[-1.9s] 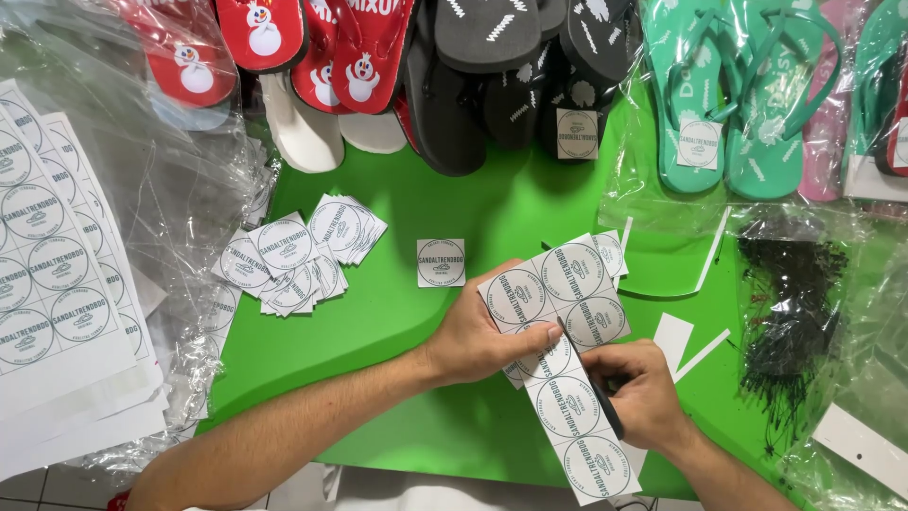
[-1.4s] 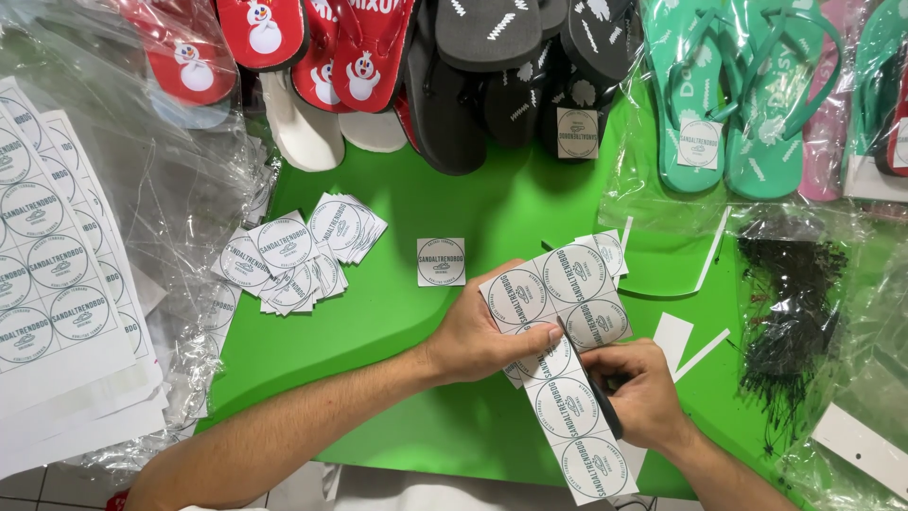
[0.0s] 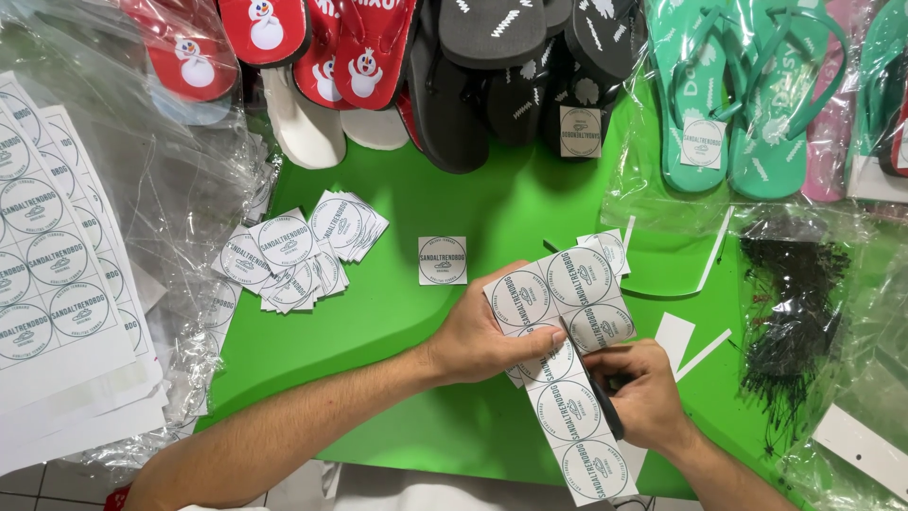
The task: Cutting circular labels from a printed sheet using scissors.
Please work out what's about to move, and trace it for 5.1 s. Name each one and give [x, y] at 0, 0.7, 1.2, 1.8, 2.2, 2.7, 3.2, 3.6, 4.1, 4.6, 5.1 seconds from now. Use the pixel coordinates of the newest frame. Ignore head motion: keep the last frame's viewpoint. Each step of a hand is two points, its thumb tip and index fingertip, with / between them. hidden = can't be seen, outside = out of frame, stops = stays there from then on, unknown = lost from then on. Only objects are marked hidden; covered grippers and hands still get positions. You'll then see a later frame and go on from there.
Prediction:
black-handled scissors: [600, 393] [598, 393] [649, 361] [672, 342] [725, 329] [723, 318] [695, 325] [680, 330] [599, 377] [591, 376] [588, 374]
printed label sheet: [562, 352] [560, 349] [528, 310] [543, 357] [585, 307] [587, 269] [550, 282] [539, 292] [511, 256] [512, 264] [517, 265]
left hand: [562, 337]/[558, 296] [559, 331]/[556, 290] [536, 309]/[543, 307] [558, 355]/[561, 341] [489, 260]/[564, 293] [455, 265]/[552, 255] [561, 323]/[579, 298] [561, 332]/[577, 332] [544, 302]/[541, 340] [549, 314]/[548, 330] [553, 320]/[555, 339]
right hand: [559, 387]/[556, 365] [556, 391]/[556, 369] [615, 371]/[610, 360] [628, 353]/[636, 333] [682, 325]/[704, 312] [680, 309]/[702, 298] [645, 324]/[669, 307] [636, 325]/[656, 310] [568, 397]/[575, 392] [557, 396]/[565, 390] [555, 388]/[565, 390]

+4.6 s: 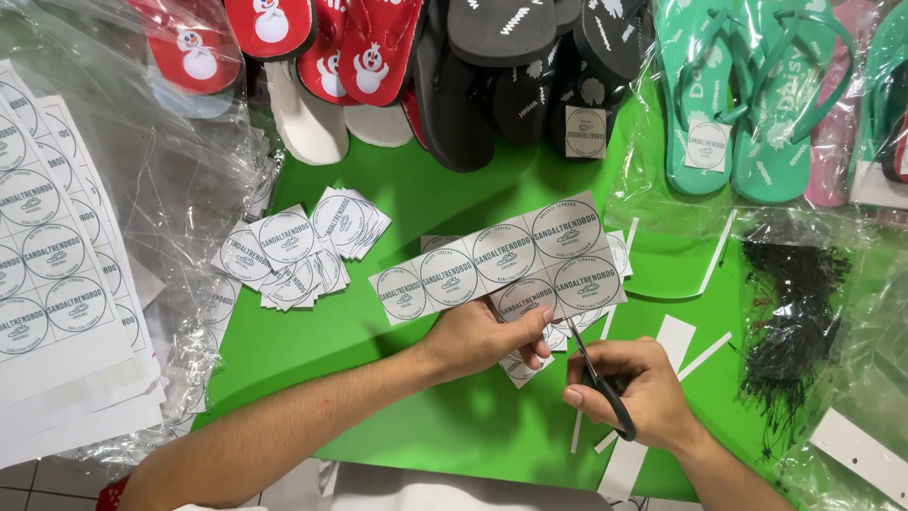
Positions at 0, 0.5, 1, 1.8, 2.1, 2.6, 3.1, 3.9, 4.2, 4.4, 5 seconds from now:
left hand: [553, 314]/[552, 330] [558, 320]/[559, 339] [559, 322]/[556, 350] [560, 322]/[560, 355] [559, 322]/[558, 350] [555, 317]/[555, 325] [559, 316]/[556, 336] [563, 321]/[562, 336] [563, 321]/[564, 334] [564, 324]/[567, 332] [566, 327]/[572, 329]

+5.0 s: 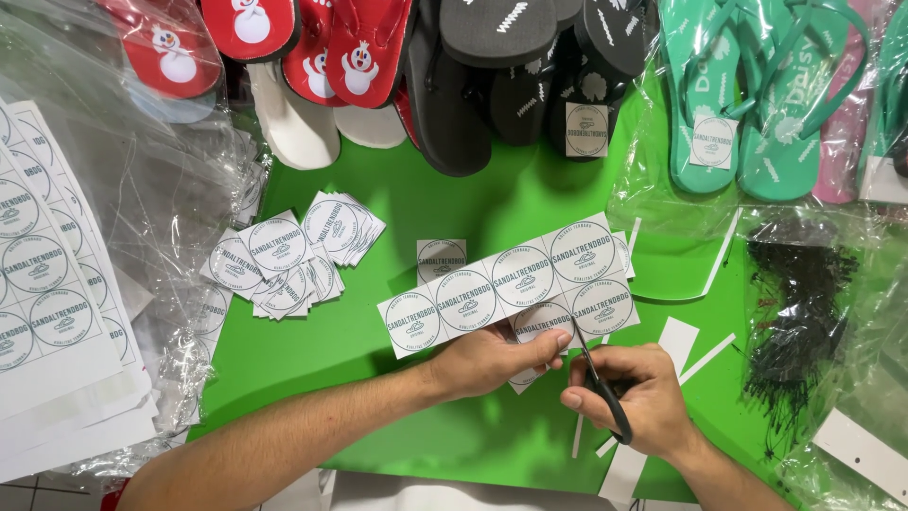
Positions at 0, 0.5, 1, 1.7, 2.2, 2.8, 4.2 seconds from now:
left hand: [567, 338]/[573, 339] [568, 340]/[566, 347] [569, 342]/[562, 359] [571, 346]/[568, 359] [569, 346]/[564, 356] [571, 349]/[567, 364] [573, 352]/[568, 363]

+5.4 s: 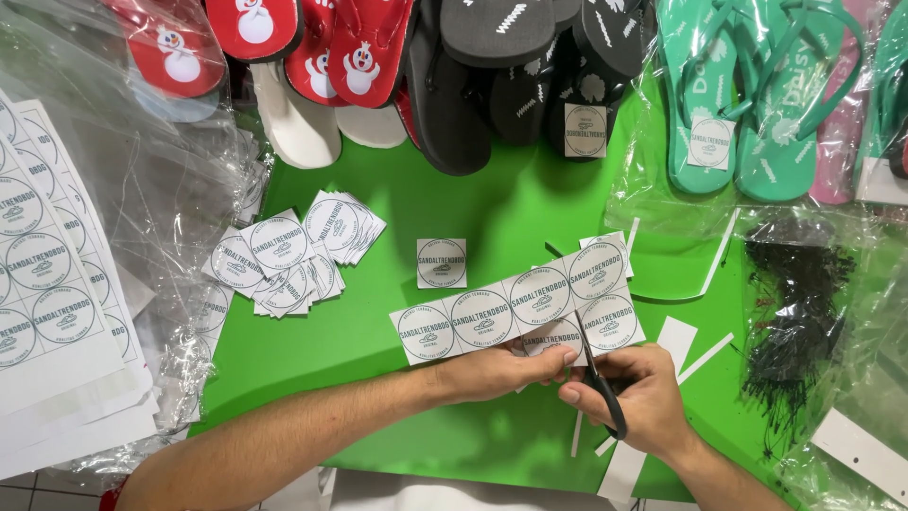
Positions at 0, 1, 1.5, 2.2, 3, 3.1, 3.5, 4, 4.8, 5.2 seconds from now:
black-handled scissors: [593, 372] [588, 373] [588, 374] [601, 382] [684, 354] [689, 356] [623, 371] [663, 347] [648, 354] [591, 380]
printed label sheet: [539, 299] [531, 303] [531, 303] [520, 293] [532, 294] [534, 294] [515, 294] [537, 279] [569, 246] [555, 243]
left hand: [576, 353]/[593, 343] [558, 311]/[537, 360] [558, 310]/[559, 343] [552, 305]/[535, 341] [568, 336]/[581, 309] [571, 332]/[569, 284] [548, 318]/[568, 306] [561, 346]/[542, 358] [542, 302]/[528, 292] [532, 299]/[524, 273]
right hand: [563, 390]/[573, 394] [558, 395]/[570, 394] [555, 392]/[565, 392] [565, 396]/[574, 378] [629, 339]/[655, 331] [630, 341]/[658, 331] [570, 373]/[591, 357] [617, 342]/[637, 326] [607, 361]/[615, 337] [562, 407]/[570, 396]

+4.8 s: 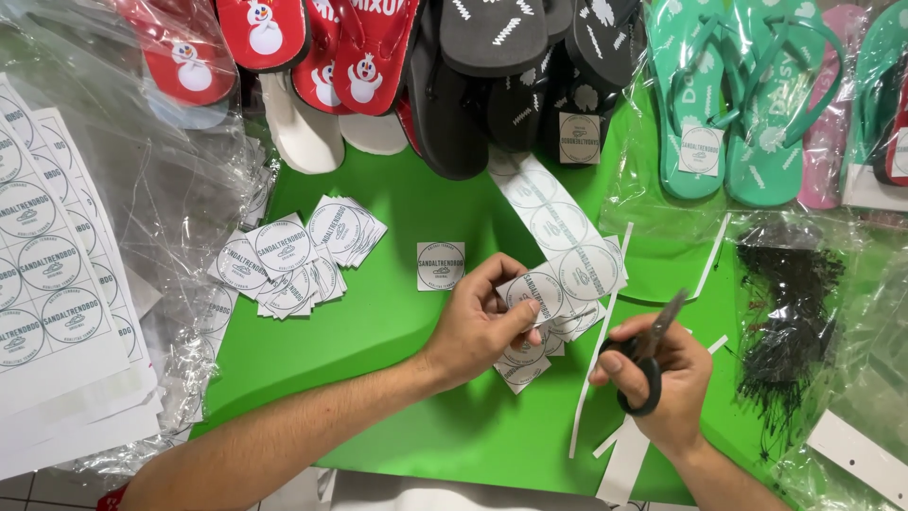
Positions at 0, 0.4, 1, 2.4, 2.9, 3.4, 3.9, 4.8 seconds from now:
black-handled scissors: [643, 352] [588, 379] [587, 375] stops
left hand: [539, 303]/[526, 293] [529, 299]/[521, 275] [555, 319]/[533, 293] [557, 319]/[534, 292] [556, 317]/[533, 290] [554, 316]/[533, 279] stops
right hand: [603, 359]/[611, 337] [560, 405]/[567, 395] [558, 397]/[565, 392] stops

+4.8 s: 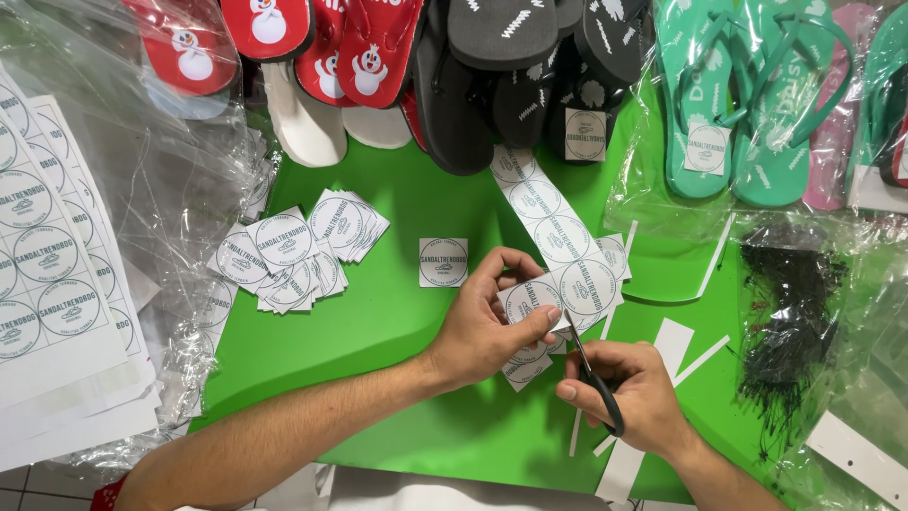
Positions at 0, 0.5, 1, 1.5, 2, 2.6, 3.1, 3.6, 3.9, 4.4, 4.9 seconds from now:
printed label sheet: [565, 251] [566, 252] [565, 252] [566, 253] [567, 255] [570, 256] [572, 259] [573, 260] stops
left hand: [559, 311]/[538, 277] [560, 312]/[540, 279] [561, 314]/[541, 280] [561, 315]/[541, 281] [562, 316]/[544, 283] [563, 322]/[545, 286] [563, 324]/[548, 290] [564, 325]/[550, 292] [566, 327]/[549, 293] stops

